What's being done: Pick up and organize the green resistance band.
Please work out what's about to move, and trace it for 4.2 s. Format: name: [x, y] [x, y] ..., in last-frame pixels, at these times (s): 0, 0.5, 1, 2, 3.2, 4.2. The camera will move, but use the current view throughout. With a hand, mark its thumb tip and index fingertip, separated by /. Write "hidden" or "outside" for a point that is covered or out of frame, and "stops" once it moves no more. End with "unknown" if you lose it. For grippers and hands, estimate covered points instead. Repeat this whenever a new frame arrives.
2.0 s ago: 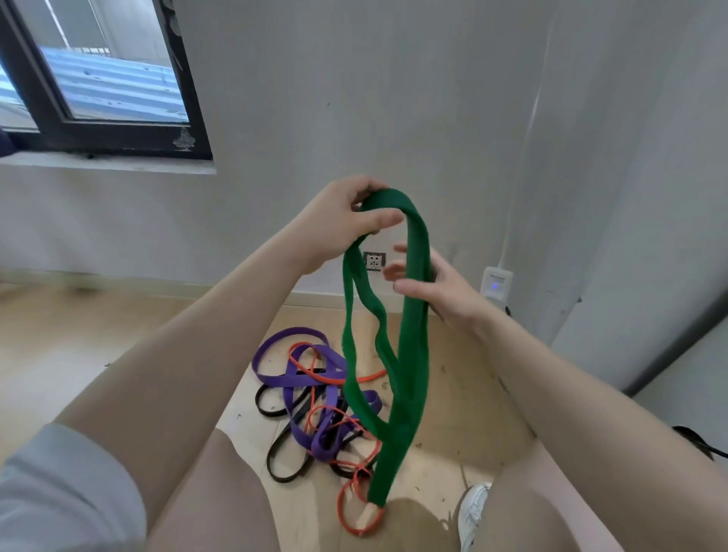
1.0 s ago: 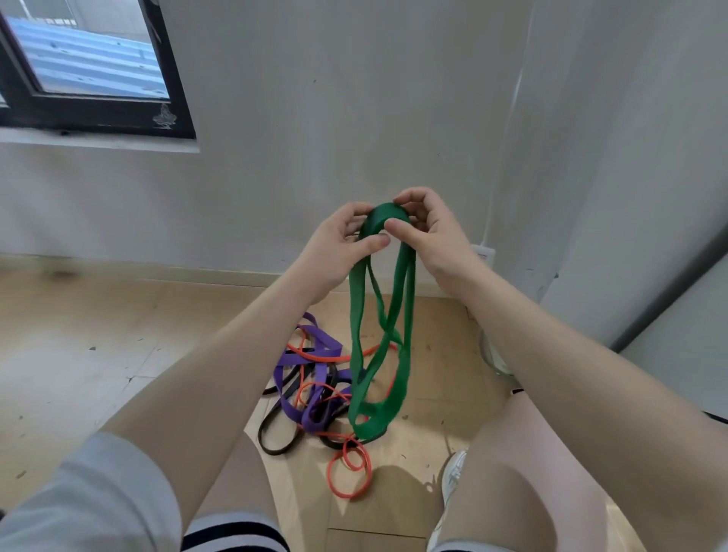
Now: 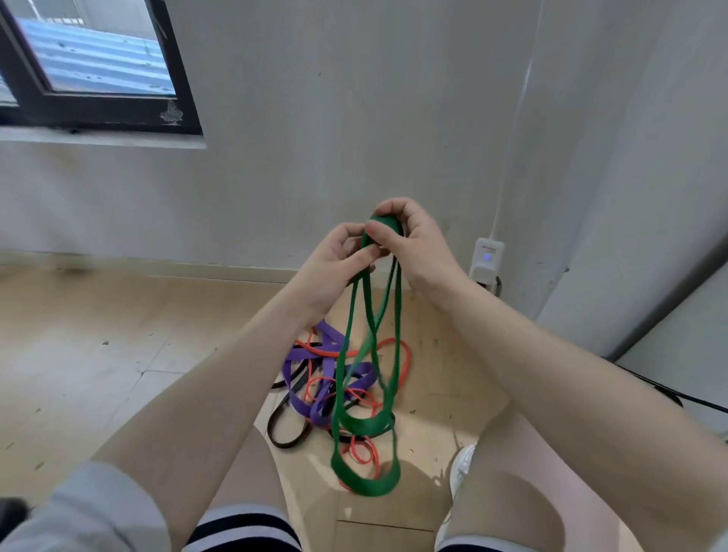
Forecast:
green resistance band: [371, 330] [374, 315] [361, 318] [373, 286] [346, 311] [353, 294]
left hand: [378, 247]/[380, 234] [380, 241]/[381, 223] [372, 246]/[361, 231] [347, 194]/[332, 193] [366, 222]/[355, 203] [275, 261]/[268, 276]
right hand: [367, 225]/[375, 213] [387, 242]/[392, 213] [375, 235]/[376, 229] [357, 299]/[368, 272] [338, 302]/[339, 270] [391, 302]/[386, 290]

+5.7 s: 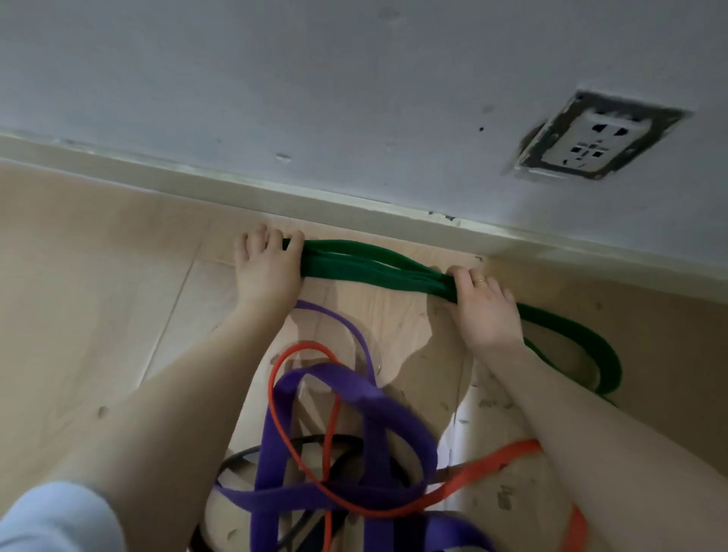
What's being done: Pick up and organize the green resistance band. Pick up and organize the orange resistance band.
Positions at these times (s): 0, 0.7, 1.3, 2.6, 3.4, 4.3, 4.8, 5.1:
green resistance band: [409, 277] [466, 305] [490, 346] stops
purple resistance band: [341, 444] [341, 444] [348, 465] hidden hidden hidden hidden hidden
left hand: [296, 259]/[294, 221] [442, 301]/[454, 282] [393, 426]/[395, 399] unknown
right hand: [452, 296]/[451, 268] [635, 359]/[611, 345] [443, 525]/[435, 456] unknown

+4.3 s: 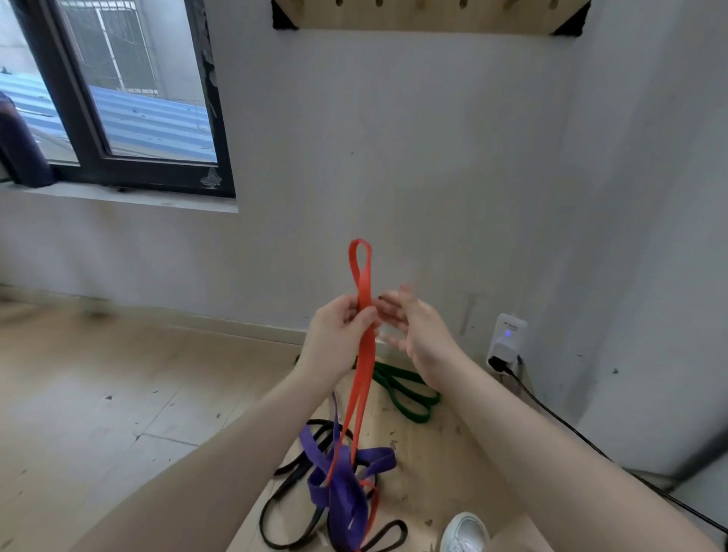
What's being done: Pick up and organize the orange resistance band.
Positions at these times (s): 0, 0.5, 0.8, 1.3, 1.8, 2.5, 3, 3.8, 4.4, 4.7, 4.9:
orange resistance band: [364, 364] [347, 325] [354, 305] [352, 366] [332, 359] [336, 356] [347, 353] [376, 428] [365, 352] [364, 363] [362, 360]
purple resistance band: [345, 478] [329, 468] [334, 447] [342, 471] [342, 490] [329, 486] [342, 508] [359, 493] [348, 444] [359, 444] [363, 472]
left hand: [374, 306]/[382, 305] [343, 162]/[344, 170] [344, 250]/[369, 274] [338, 296]/[346, 287] [321, 286]/[316, 264] [319, 285]/[317, 265] [330, 247]/[326, 232] [368, 420]/[370, 399] [362, 380]/[364, 368] [364, 345]/[366, 341] [369, 326]/[367, 332]
right hand: [394, 282]/[374, 293] [329, 284]/[333, 268] [380, 198]/[371, 198] [371, 320]/[359, 337] [341, 472]/[348, 459] [351, 414]/[355, 380] [337, 426]/[361, 373] [355, 359]/[360, 369] [366, 264]/[364, 269] [368, 340]/[352, 351] [356, 373]/[352, 366]

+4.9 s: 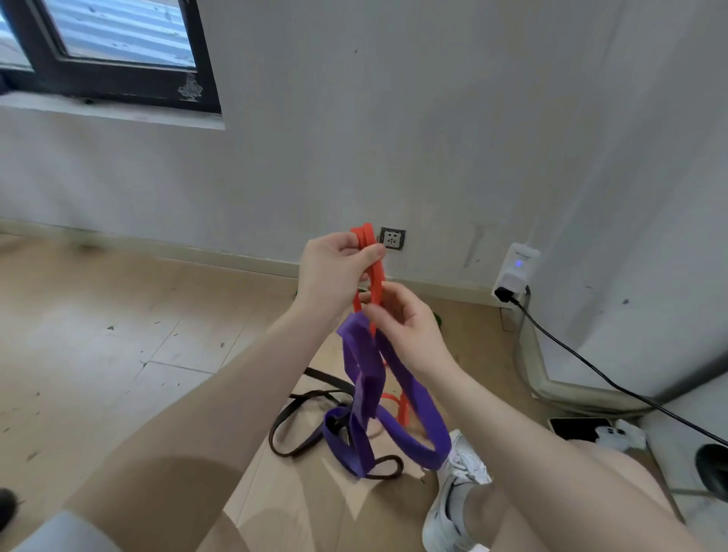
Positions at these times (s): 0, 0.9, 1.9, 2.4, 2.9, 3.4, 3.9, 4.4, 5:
orange resistance band: [373, 285] [415, 364] [424, 353] [430, 373] [411, 360] [396, 384] [419, 370] [422, 369] [413, 362]
purple resistance band: [375, 393] [369, 364] [370, 393] [369, 396] [365, 384] [355, 346] [374, 369] [383, 407] [380, 437]
black resistance band: [321, 415] [321, 415] [321, 415] [321, 415] [321, 415] [321, 415] [321, 415] [338, 454] [336, 471]
left hand: [382, 248]/[380, 254] [390, 314]/[389, 276] [349, 352]/[367, 335] [398, 338]/[388, 321] [385, 324]/[385, 301] [341, 226]/[349, 207] [314, 319]/[298, 291] [403, 322]/[400, 288] [396, 322]/[395, 322]
right hand: [368, 298]/[362, 291] [419, 313]/[416, 310] [423, 287]/[415, 283] [433, 317]/[428, 312] [401, 287]/[394, 280] [381, 328]/[373, 335] [421, 262]/[408, 275] [426, 291]/[422, 304] [396, 271]/[391, 278]

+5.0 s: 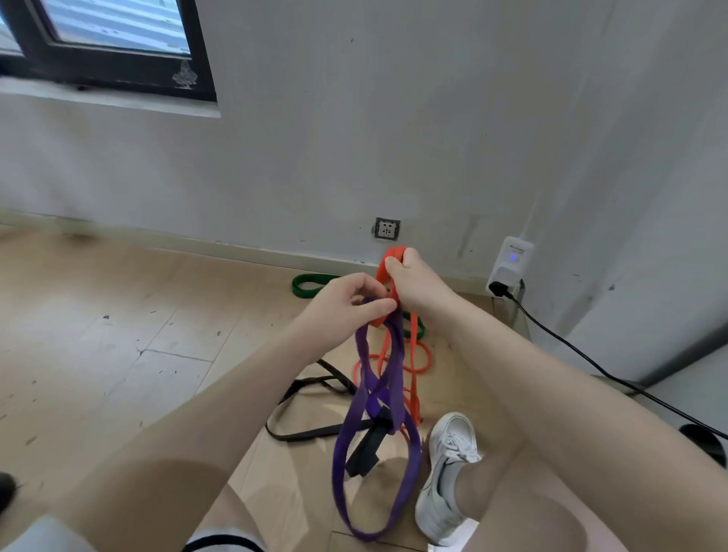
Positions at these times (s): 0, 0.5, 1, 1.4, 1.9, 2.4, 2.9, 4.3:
orange resistance band: [407, 341] [389, 339] [381, 360] [372, 306] [358, 354] [346, 382] [361, 380] [361, 282]
purple resistance band: [375, 410] [373, 397] [372, 412] [371, 370] [400, 321] [385, 270] [347, 339] [399, 425]
black resistance band: [336, 423] [342, 422] [363, 425] [336, 413] [338, 402] [371, 397] [311, 413] [343, 432]
left hand: [391, 302]/[390, 302] [364, 284]/[372, 284] [385, 297]/[389, 307] [308, 258]/[320, 263] [317, 295]/[319, 298] [367, 339]/[345, 317] [358, 298]/[351, 283] [369, 143]/[376, 142]
right hand: [391, 254]/[386, 262] [364, 237]/[371, 285] [365, 316]/[385, 307] [378, 230]/[391, 238] [430, 229]/[413, 232] [436, 152]/[405, 155] [365, 299]/[351, 233] [394, 347]/[381, 303]

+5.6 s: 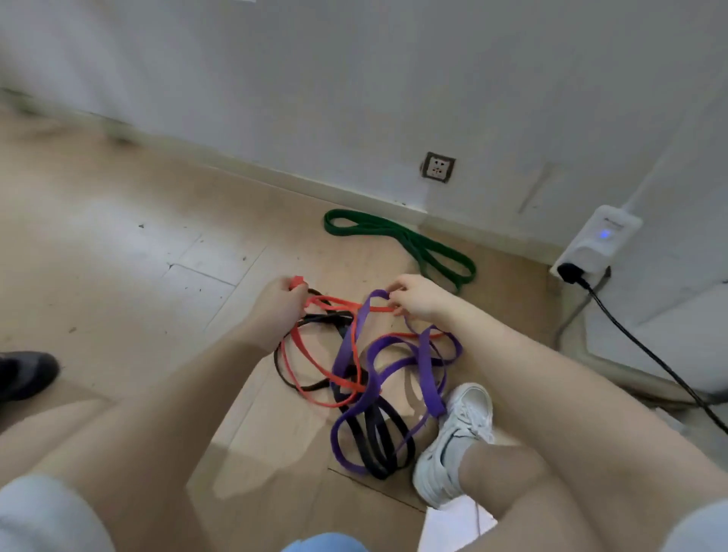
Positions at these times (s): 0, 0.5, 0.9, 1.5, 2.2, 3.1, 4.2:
orange resistance band: [336, 336] [331, 320] [330, 336] [336, 333] [336, 297] [310, 326] [277, 313]
purple resistance band: [392, 370] [392, 370] [392, 370] [405, 362] [396, 318] [412, 317] [352, 361]
black resistance band: [358, 393] [358, 393] [358, 393] [360, 383] [367, 306] [366, 305] [314, 341]
left hand: [305, 285]/[309, 296] [302, 317]/[308, 313] [327, 373]/[328, 377] [333, 370]/[330, 366] [382, 324]/[358, 314] [276, 247]/[289, 242] [210, 238]/[217, 247]
right hand: [397, 296]/[386, 290] [370, 378]/[360, 376] [365, 384]/[376, 362] [375, 375]/[373, 368] [398, 284]/[396, 285] [525, 263]/[512, 269] [357, 281]/[349, 290]

